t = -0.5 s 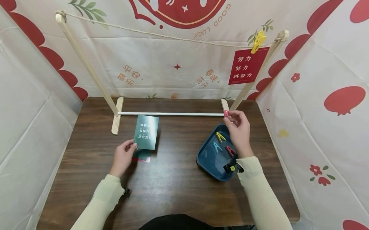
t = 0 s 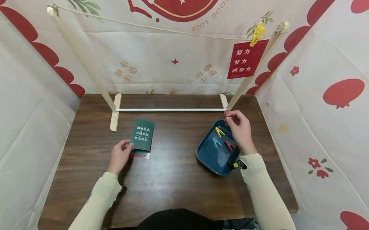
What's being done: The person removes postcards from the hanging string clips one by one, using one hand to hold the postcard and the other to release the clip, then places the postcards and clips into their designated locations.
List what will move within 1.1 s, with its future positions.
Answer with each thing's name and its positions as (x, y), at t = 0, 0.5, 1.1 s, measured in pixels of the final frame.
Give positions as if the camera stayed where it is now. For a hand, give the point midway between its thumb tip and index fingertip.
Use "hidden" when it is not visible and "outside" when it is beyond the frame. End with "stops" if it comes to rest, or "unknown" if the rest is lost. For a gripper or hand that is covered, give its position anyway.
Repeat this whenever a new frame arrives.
pink clothespin: (227, 114) (224, 139) (222, 151)
right hand: (232, 115) (227, 136) (226, 149)

